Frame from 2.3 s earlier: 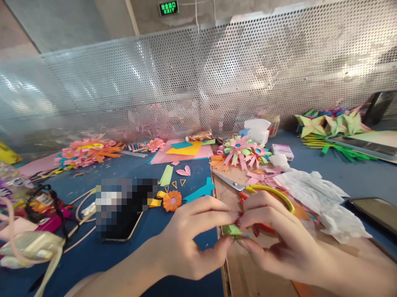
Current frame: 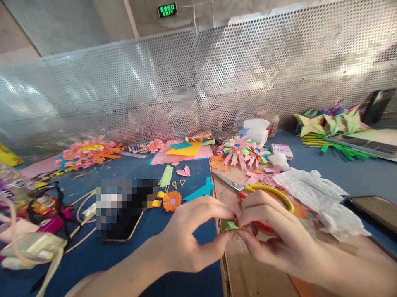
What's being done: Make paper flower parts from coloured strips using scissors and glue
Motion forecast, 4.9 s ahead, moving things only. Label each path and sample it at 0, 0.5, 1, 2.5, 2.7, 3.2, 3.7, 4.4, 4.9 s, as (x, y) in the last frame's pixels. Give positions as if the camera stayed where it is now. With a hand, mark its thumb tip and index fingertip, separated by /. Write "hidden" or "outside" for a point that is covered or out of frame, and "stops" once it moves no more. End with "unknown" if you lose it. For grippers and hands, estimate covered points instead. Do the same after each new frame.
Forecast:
left hand: (230, 234)/(241, 222) (231, 236)/(238, 223) (231, 232)/(232, 216) (227, 231)/(232, 223) (227, 232)/(232, 224) (228, 235)/(231, 227) (231, 243)/(235, 214) (230, 244)/(231, 214) (233, 239)/(232, 223)
right hand: (241, 233)/(241, 230) (244, 229)/(246, 228) (244, 227)/(247, 220) (248, 220)/(242, 222) (247, 222)/(243, 223) (248, 227)/(243, 226) (248, 224)/(244, 224) (247, 224)/(243, 224) (246, 228)/(244, 228)

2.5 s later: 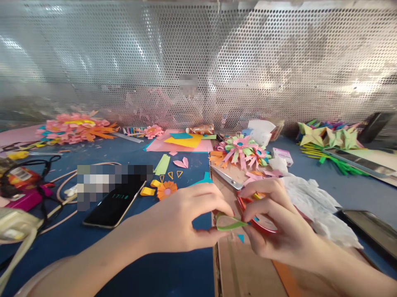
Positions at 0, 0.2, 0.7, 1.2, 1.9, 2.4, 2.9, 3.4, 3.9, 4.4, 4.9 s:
light green paper strip loop: (229, 223) (229, 223) (229, 225) (229, 225) (230, 221) (227, 222) (220, 210) (221, 209) (220, 204) (218, 200) (217, 199)
left hand: (232, 232)/(236, 223) (231, 233)/(237, 224) (232, 236)/(235, 227) (234, 244)/(241, 215) (230, 244)/(235, 213) (235, 240)/(234, 222) (225, 218)/(226, 214) (226, 219)/(225, 212) (225, 212)/(223, 208) (226, 207)/(221, 204) (224, 206)/(219, 202)
right hand: (249, 221)/(246, 223) (249, 223)/(247, 224) (248, 228)/(247, 227) (249, 225)/(249, 225) (248, 225)/(248, 225) (247, 229)/(249, 230) (239, 228)/(238, 213) (239, 216)/(236, 217) (238, 215)/(232, 210) (248, 206)/(239, 205) (257, 204)/(251, 200)

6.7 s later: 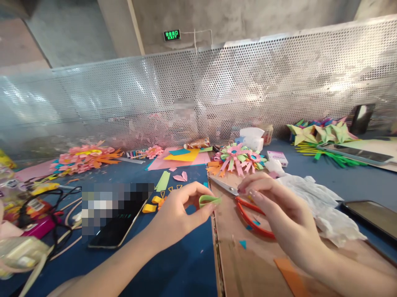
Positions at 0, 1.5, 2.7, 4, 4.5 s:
right hand: (252, 194)/(249, 203) (238, 184)/(232, 196) (230, 196)/(225, 200) (228, 201)/(224, 205) (232, 194)/(224, 194)

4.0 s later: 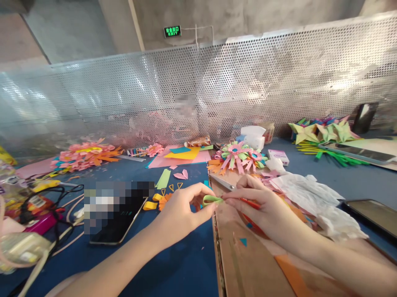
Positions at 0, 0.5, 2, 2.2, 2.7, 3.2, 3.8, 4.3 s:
light green paper strip loop: (212, 200) (210, 195) (209, 219) (209, 219) (209, 219) (209, 219) hidden hidden
left hand: (216, 205)/(216, 205) (215, 200)/(214, 200) (211, 197)/(214, 200) (208, 190)/(210, 193) (214, 200)/(218, 203) (212, 196)/(213, 203) (232, 233)/(242, 228) (231, 208)/(235, 220)
right hand: (229, 198)/(225, 203) (233, 192)/(225, 192) (226, 205)/(214, 194) (227, 205)/(216, 197) (239, 224)/(216, 204) (242, 224)/(217, 208) (239, 242)/(231, 240) (234, 217)/(220, 207)

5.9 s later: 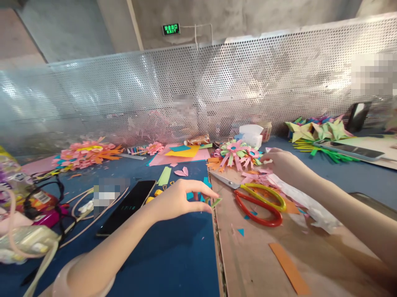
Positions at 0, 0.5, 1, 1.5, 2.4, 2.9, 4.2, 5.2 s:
light green paper strip loop: (216, 203) (217, 201) (221, 211) (220, 213) (219, 208) (220, 199) (219, 203) (219, 198)
left hand: (213, 212)/(219, 198) (215, 213)/(217, 197) (218, 221)/(221, 206) (219, 224)/(220, 209) (214, 210)/(215, 200) (216, 204)/(214, 204) (216, 196)/(219, 211) (222, 208)/(223, 206)
right hand: (261, 159)/(264, 162) (229, 209)/(226, 197) (225, 213)/(229, 216) (225, 212)/(230, 223) (234, 207)/(239, 224) (231, 203)/(231, 216) (236, 202)/(230, 211) (233, 199)/(231, 211)

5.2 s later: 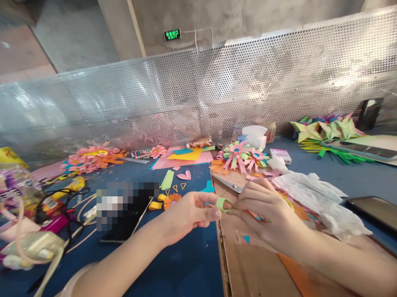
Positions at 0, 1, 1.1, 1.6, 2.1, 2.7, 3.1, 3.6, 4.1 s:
light green paper strip loop: (223, 204) (225, 205) (225, 205) (218, 194) (222, 188) (191, 172) stops
left hand: (226, 215)/(227, 212) (225, 214)/(220, 216) (226, 213)/(221, 215) (214, 198)/(210, 200) (179, 156)/(185, 163) (167, 171)/(168, 169) (168, 177)/(169, 173) (167, 175)/(166, 173) unknown
right hand: (237, 205)/(236, 217) (235, 208)/(242, 223) (236, 206)/(243, 223) (232, 201)/(227, 198) (237, 197)/(240, 208) (194, 175)/(198, 173) (192, 177)/(197, 175) (192, 180)/(197, 179) (190, 182)/(196, 182)

